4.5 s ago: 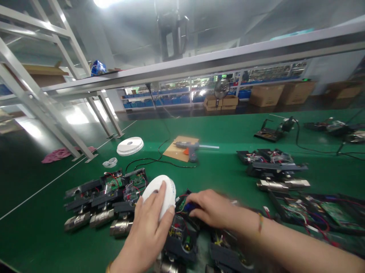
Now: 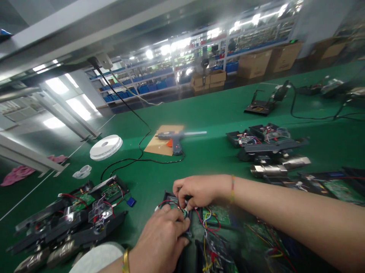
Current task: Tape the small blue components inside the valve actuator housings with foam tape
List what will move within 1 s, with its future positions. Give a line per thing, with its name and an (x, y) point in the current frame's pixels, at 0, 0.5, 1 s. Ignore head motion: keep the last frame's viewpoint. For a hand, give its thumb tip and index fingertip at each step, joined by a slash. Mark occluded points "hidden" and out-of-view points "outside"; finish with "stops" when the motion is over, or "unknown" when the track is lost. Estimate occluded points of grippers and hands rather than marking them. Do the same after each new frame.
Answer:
left hand: (181, 238)/(191, 231) (183, 232)/(184, 233) (182, 231)/(188, 234)

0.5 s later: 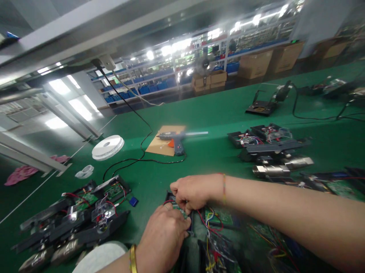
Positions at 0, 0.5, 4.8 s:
black valve actuator housing: (187, 241) (187, 239) (123, 241)
left hand: (185, 232)/(186, 233) (184, 231)/(191, 233) (118, 262)/(118, 242)
right hand: (188, 213)/(186, 211) (190, 211)/(184, 204) (143, 203)/(153, 198)

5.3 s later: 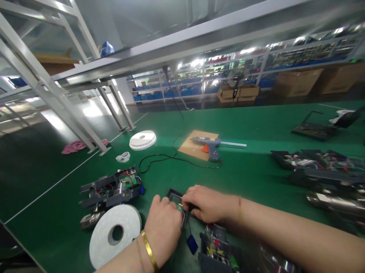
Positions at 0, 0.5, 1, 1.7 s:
small blue wired component: (192, 244) (192, 244) (182, 199) (177, 196)
black valve actuator housing: (177, 212) (164, 236) (163, 238) (164, 239)
left hand: (176, 217)/(176, 224) (166, 212)/(167, 212) (171, 216)/(170, 215) (178, 196)/(177, 197)
right hand: (195, 214)/(188, 213) (190, 239)/(177, 237) (180, 209)/(185, 205) (178, 210)/(181, 204)

